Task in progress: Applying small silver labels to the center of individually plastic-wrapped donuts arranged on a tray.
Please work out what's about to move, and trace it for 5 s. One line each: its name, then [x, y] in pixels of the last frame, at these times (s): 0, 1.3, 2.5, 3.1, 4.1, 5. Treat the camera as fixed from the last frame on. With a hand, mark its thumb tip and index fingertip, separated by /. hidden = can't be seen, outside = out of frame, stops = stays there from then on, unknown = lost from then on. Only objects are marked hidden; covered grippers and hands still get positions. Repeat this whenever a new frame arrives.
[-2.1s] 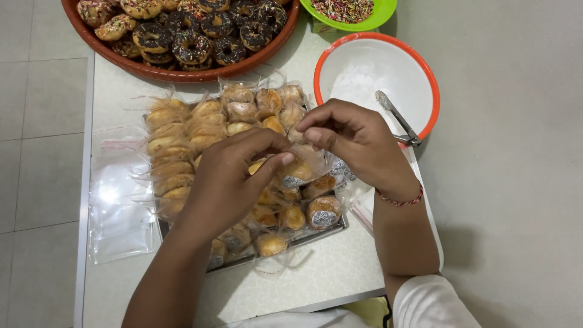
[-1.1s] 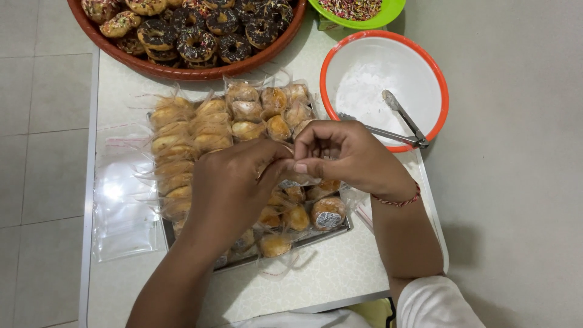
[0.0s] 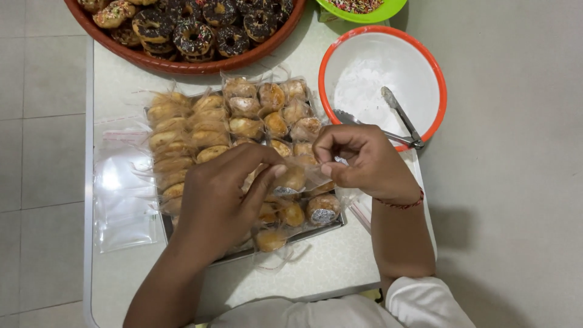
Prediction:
plastic-wrapped donut with silver label: [290, 179] [276, 194] [273, 198] [276, 199] stops
left hand: [279, 167]/[283, 167] [252, 180]/[255, 177] [248, 184]/[249, 181] [263, 191]/[259, 190] [256, 185]/[252, 187] [283, 231]/[240, 166]
right hand: [317, 168]/[331, 167] [360, 185]/[355, 181] [293, 192]/[291, 171] [297, 190]/[296, 185] [295, 193]/[299, 190] [300, 186]/[307, 188]

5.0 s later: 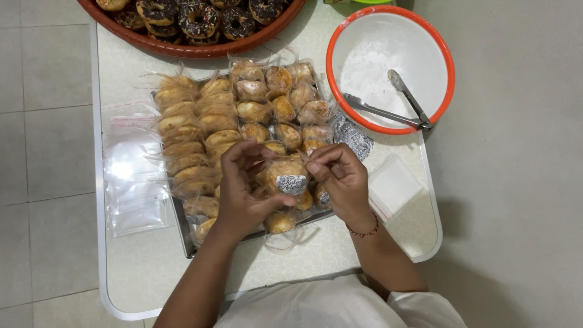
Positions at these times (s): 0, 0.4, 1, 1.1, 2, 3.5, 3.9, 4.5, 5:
plastic-wrapped donut with silver label: [287, 177] [285, 174] [286, 177] [286, 178] [290, 190] [288, 193] [290, 192] [286, 183] [285, 183]
left hand: [294, 204]/[250, 142] [296, 191]/[262, 138] [298, 196]/[288, 156] [298, 196]/[289, 158] [302, 208]/[295, 156] [297, 216]/[286, 168] [304, 213]/[292, 175] [300, 203]/[287, 165] [296, 200]/[284, 157]
right hand: [309, 162]/[316, 164] [318, 162]/[318, 167] [321, 160]/[317, 168] [321, 160]/[317, 168] [302, 171]/[316, 158] [306, 195]/[318, 167] [298, 194]/[321, 175] [307, 169]/[312, 163] [322, 161]/[321, 153]

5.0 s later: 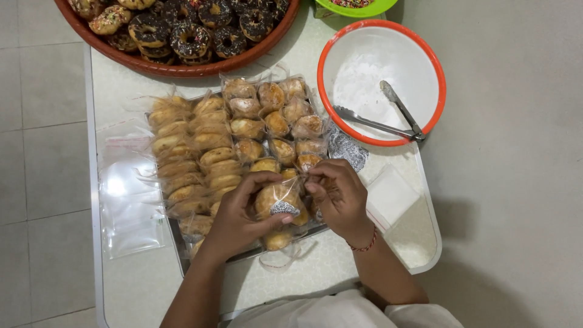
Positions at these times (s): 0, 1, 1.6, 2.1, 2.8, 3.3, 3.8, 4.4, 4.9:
plastic-wrapped donut with silver label: [278, 201] [284, 211] [287, 207] [281, 195] [281, 192] [303, 182] [366, 211] [336, 220] [332, 219]
left hand: [289, 218]/[277, 175] [290, 228]/[293, 199] [291, 224]/[292, 185] [285, 214]/[267, 182] [288, 209]/[263, 187] [295, 213]/[272, 171] [304, 231]/[310, 208] [317, 205]/[314, 196] [312, 206]/[312, 207]
right hand: [314, 179]/[313, 171] [301, 183]/[296, 189] [303, 182]/[310, 179] [281, 216]/[284, 177] [280, 226]/[285, 171] [301, 202]/[310, 166] [367, 229]/[370, 195] [343, 232]/[339, 211] [342, 229]/[337, 212]

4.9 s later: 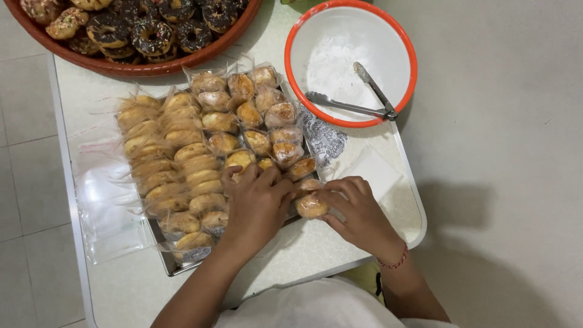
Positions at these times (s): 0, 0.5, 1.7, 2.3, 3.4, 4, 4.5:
plastic-wrapped donut with silver label: [270, 204] [270, 204] [270, 204] [270, 204] [269, 205] [266, 194] [250, 174]
left hand: [288, 194]/[288, 195] [289, 194]/[288, 193] [253, 167]/[244, 140] [254, 172]/[248, 156] [252, 170]/[248, 152] [244, 174]/[255, 155] [260, 180]/[235, 146]
right hand: [322, 215]/[315, 198] [316, 216]/[310, 196] [330, 167]/[324, 162] [293, 240]/[286, 235] [292, 216]/[286, 214] [295, 178]/[293, 176] [272, 176]/[275, 148]

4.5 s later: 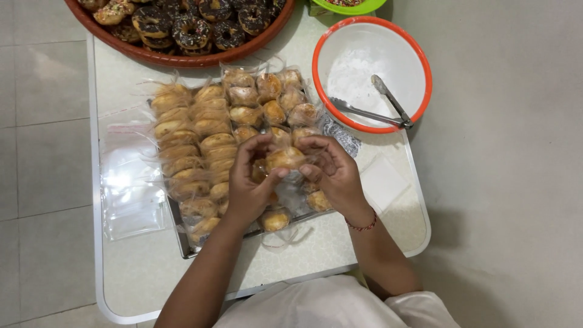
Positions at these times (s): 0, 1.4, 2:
plastic-wrapped donut with silver label: [285, 160] [283, 167] [281, 180]
left hand: [289, 169]/[268, 136] [268, 155]/[271, 147] [272, 160]/[279, 164]
right hand: [301, 166]/[305, 141] [292, 161]/[290, 148] [302, 159]/[289, 151]

